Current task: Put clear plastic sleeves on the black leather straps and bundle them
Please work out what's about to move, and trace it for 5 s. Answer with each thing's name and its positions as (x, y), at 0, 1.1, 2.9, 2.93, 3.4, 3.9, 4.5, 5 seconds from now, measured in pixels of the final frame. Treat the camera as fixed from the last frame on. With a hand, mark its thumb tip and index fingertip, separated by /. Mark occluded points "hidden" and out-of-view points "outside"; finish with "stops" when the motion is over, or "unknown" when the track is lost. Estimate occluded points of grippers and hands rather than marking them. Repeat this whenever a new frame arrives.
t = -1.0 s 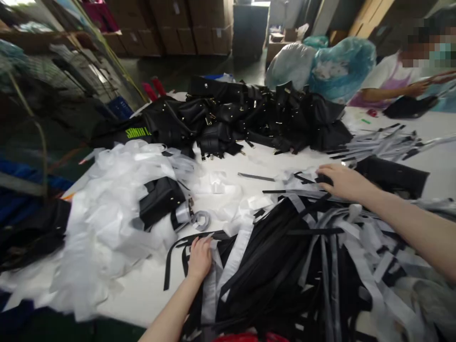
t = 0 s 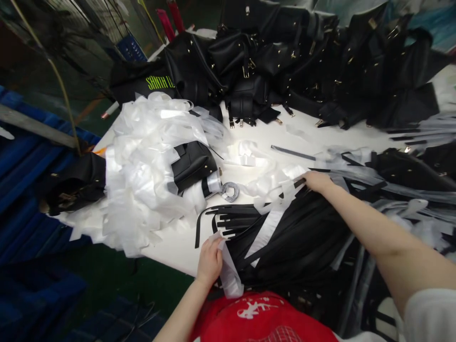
clear plastic sleeve: (229, 269) (188, 282) outside outside outside outside outside outside
black leather strap: hidden (239, 218) (126, 256) (123, 258) (197, 260) (332, 303) outside hidden
left hand: (218, 247)/(224, 239) (175, 280)/(183, 267) outside outside outside outside/(86, 325) outside outside
right hand: (305, 180)/(303, 181) (188, 242)/(192, 240) (88, 321)/(81, 307) (78, 331)/(71, 317) (168, 212)/(159, 192) (289, 220)/(274, 229) unknown

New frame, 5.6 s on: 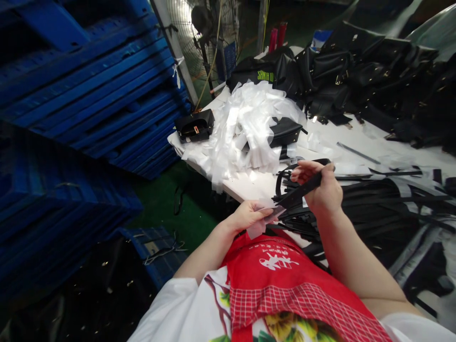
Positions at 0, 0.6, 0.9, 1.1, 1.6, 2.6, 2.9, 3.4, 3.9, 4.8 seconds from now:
clear plastic sleeve: (261, 219) (250, 219) (239, 211) (240, 208) (238, 219) (238, 226) (235, 239) (245, 236) (280, 226) (415, 235)
black leather strap: (306, 187) (271, 195) (285, 184) (270, 187) (269, 192) (315, 162) (304, 155) (272, 178) (312, 199) outside
left hand: (277, 210)/(278, 218) (255, 205)/(251, 221) (248, 201)/(247, 215) (245, 199)/(243, 211) (243, 208)/(244, 223) (249, 200)/(247, 212) (250, 206)/(242, 215) (268, 212)/(261, 217) (314, 217)/(304, 230) outside
right hand: (327, 165)/(297, 167) (271, 192)/(260, 190) (273, 177)/(259, 176) (277, 173)/(263, 173) (268, 184)/(258, 184) (321, 143)/(304, 148) (321, 131)/(304, 143) (271, 195)/(276, 206) (315, 203)/(315, 218) outside

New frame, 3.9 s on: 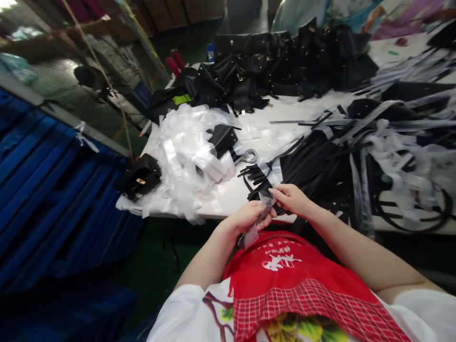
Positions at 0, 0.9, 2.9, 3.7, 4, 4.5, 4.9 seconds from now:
clear plastic sleeve: (254, 230) (347, 167) (346, 157) (333, 163) (332, 163) (323, 161) (329, 158)
black leather strap: (264, 188) (386, 134) (377, 133) (367, 136) (366, 131) (351, 123) (358, 123)
small thread snips: hidden hidden hidden (381, 164) (378, 167) (377, 158) (369, 146)
left hand: (273, 204)/(274, 219) (389, 141)/(381, 151) (373, 139)/(366, 147) (367, 146)/(360, 153) (366, 144)/(359, 151) (352, 137)/(350, 140) (359, 137)/(358, 141)
right hand: (268, 191)/(277, 202) (420, 145)/(407, 160) unknown

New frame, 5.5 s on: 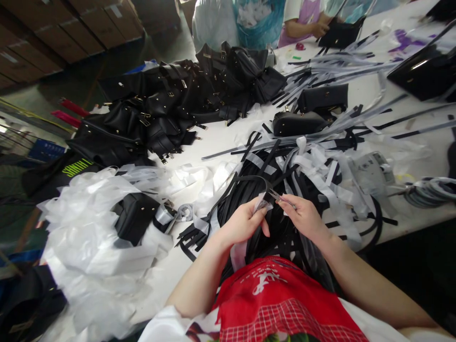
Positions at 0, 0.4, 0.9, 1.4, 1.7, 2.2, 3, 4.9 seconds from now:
clear plastic sleeve: (239, 251) (244, 246) (250, 202) (230, 265) (208, 331) outside hidden hidden
black leather strap: (265, 184) (271, 184) (258, 182) (247, 193) (221, 237) outside hidden hidden
small thread snips: (281, 199) (307, 191) (406, 146) hidden hidden hidden hidden hidden
left hand: (269, 210)/(274, 209) (270, 207)/(270, 216) (259, 203)/(254, 226) (254, 217)/(258, 219) (218, 276)/(232, 278) outside unknown
right hand: (279, 203)/(276, 205) (300, 190)/(298, 189) (392, 152)/(395, 153) unknown

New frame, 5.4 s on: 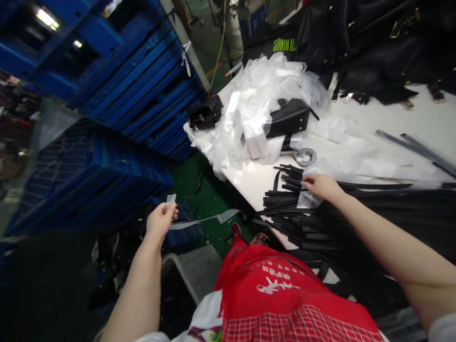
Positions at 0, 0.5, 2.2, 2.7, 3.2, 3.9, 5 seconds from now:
clear plastic sleeve: (192, 222) (181, 228) (203, 237) (216, 234) (217, 233) (212, 233) (267, 199)
black leather strap: (349, 186) (305, 185) hidden hidden hidden hidden hidden
black leather strap: hidden hidden (247, 218) (247, 218) (240, 218) (204, 198) hidden
left hand: (178, 203)/(177, 208) (168, 208)/(176, 215) (207, 247)/(209, 249) (220, 257)/(222, 258) (221, 255)/(223, 258) (212, 236)/(212, 236) (273, 197)/(267, 199)
right hand: (304, 182)/(305, 180) (259, 176)/(263, 179) (243, 227)/(245, 229) unknown

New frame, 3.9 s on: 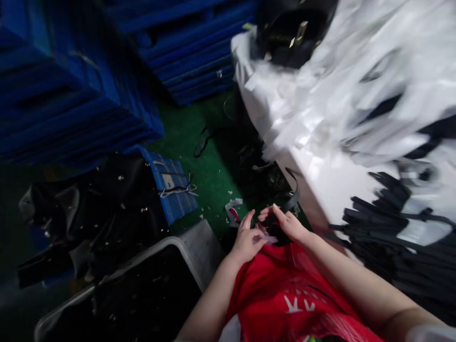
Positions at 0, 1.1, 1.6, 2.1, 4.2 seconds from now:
clear plastic sleeve: (262, 237) (424, 235) (404, 206) outside hidden
left hand: (263, 241)/(264, 241) (443, 238)/(414, 233) (435, 215)/(384, 199) outside (240, 228)/(235, 222)
right hand: (272, 206)/(261, 214) outside unknown

